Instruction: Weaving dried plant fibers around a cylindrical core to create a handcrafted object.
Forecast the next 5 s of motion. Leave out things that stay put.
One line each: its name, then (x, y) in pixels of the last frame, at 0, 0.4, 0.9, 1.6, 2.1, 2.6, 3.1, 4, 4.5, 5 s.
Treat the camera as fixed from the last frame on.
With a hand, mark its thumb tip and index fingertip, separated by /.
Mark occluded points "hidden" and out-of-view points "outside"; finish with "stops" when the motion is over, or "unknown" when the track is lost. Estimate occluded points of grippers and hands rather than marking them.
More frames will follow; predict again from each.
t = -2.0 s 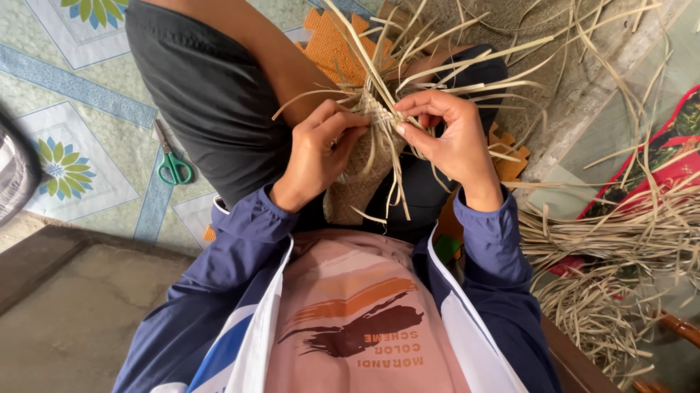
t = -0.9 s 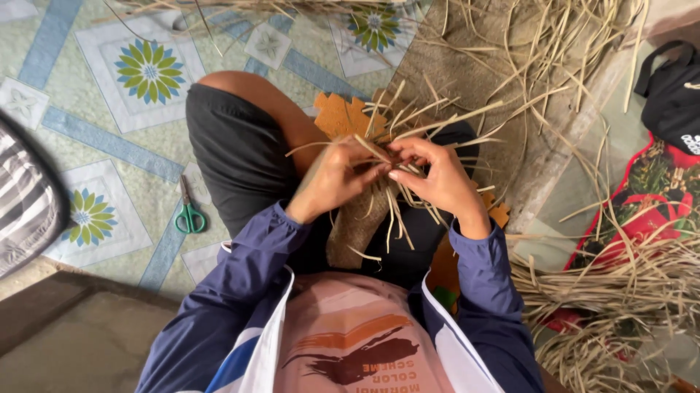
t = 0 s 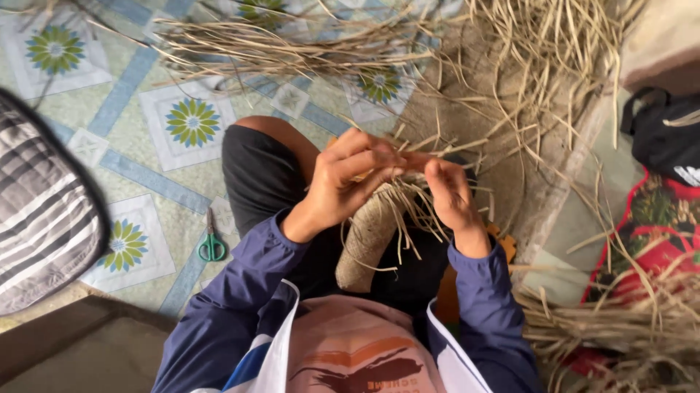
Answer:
thin metal weaving tool: hidden hidden hidden hidden hidden hidden hidden (401, 182) (385, 178) (397, 180)
left hand: (400, 168)/(400, 166) (400, 186)/(407, 192) (388, 192)/(382, 181) (372, 197)/(391, 187) (373, 200)/(396, 191) (370, 200)/(395, 193) (371, 200)/(395, 193) (390, 192)/(395, 189) (391, 188)/(390, 194) (403, 197)/(405, 195)
right hand: (423, 164)/(397, 163) (406, 191)/(406, 192) (413, 189)/(417, 189) (420, 194)/(427, 192) (423, 189)/(436, 185) (422, 192)/(435, 186) (420, 192)/(434, 185) (410, 192)/(420, 185) (431, 184)/(432, 170) (403, 182)/(419, 173)

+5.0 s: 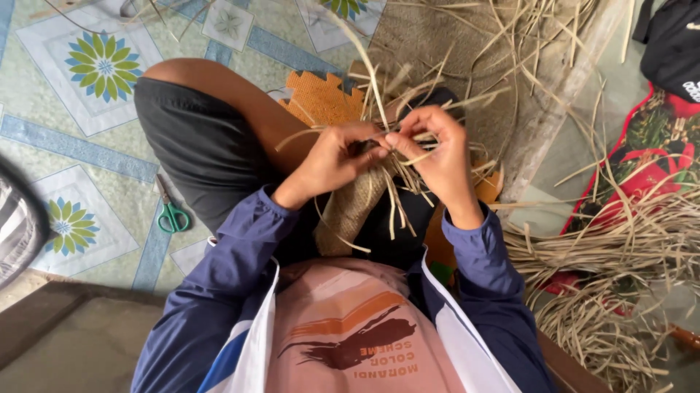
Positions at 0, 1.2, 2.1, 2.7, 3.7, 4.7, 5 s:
thin metal weaving tool: (377, 134) (370, 173) (377, 152) (371, 179) (361, 163) (344, 153) (345, 154)
left hand: (386, 154)/(389, 151) (361, 179)/(353, 169) (371, 147)/(366, 138) (345, 171)/(373, 148) (358, 167)/(357, 155) (337, 166)/(330, 161) (337, 159)/(335, 148)
right hand: (385, 136)/(403, 123) (438, 120)/(435, 147) (398, 133)/(397, 132) (389, 138)/(395, 129) (383, 152)/(387, 141) (387, 158)/(385, 146) (386, 161)/(384, 151)

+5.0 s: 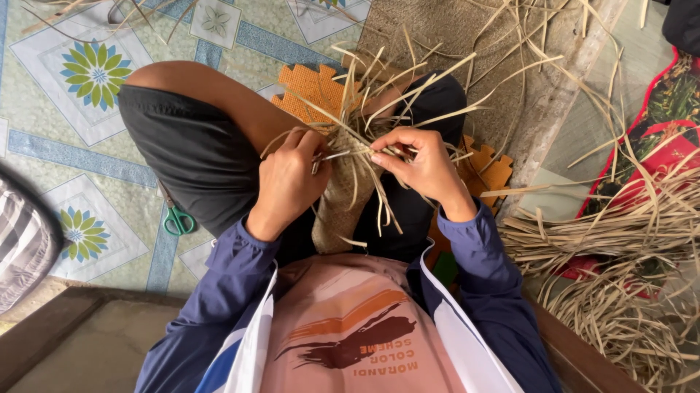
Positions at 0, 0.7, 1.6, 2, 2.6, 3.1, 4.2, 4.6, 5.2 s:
woven straw piece with loose fiber ends: (346, 188) (327, 197) (332, 198) (335, 202) (333, 197) (333, 195) (342, 188) (344, 192) (347, 192)
thin metal weaving tool: (332, 156) (314, 181) (314, 166) (351, 171) (346, 155) (337, 150) hidden hidden (334, 170)
left hand: (325, 162)/(322, 151) (335, 186)/(337, 181) (337, 169)/(339, 153) (353, 180)/(354, 159) (356, 164)/(355, 150) (355, 165)/(354, 151) (346, 151)/(353, 142) (345, 144)/(358, 140) (345, 149)/(337, 145)
right hand: (376, 161)/(373, 150) (351, 184)/(349, 185) (359, 170)/(350, 169) (377, 171)/(386, 168) (377, 159)/(376, 163) (375, 160)/(377, 160) (371, 142)/(363, 139) (358, 149)/(356, 142) (364, 146)/(363, 138)

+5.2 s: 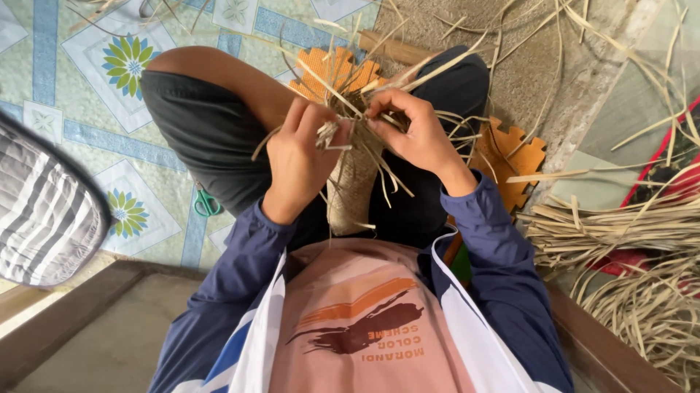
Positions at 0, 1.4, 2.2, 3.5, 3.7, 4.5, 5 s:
thin metal weaving tool: (337, 147) (317, 159) hidden hidden hidden (332, 127) (317, 124)
left hand: (347, 126)/(338, 122) (322, 156)/(326, 156) (321, 138)/(318, 137) (340, 130)/(345, 131) (329, 132)/(339, 126) (340, 141)/(336, 138) (330, 138)/(329, 140)
right hand: (370, 124)/(367, 115) (365, 118)/(361, 125) (368, 125)/(369, 125) (375, 136)/(374, 106) (386, 134)/(379, 111) (364, 130)/(361, 116) (361, 130)/(360, 123)

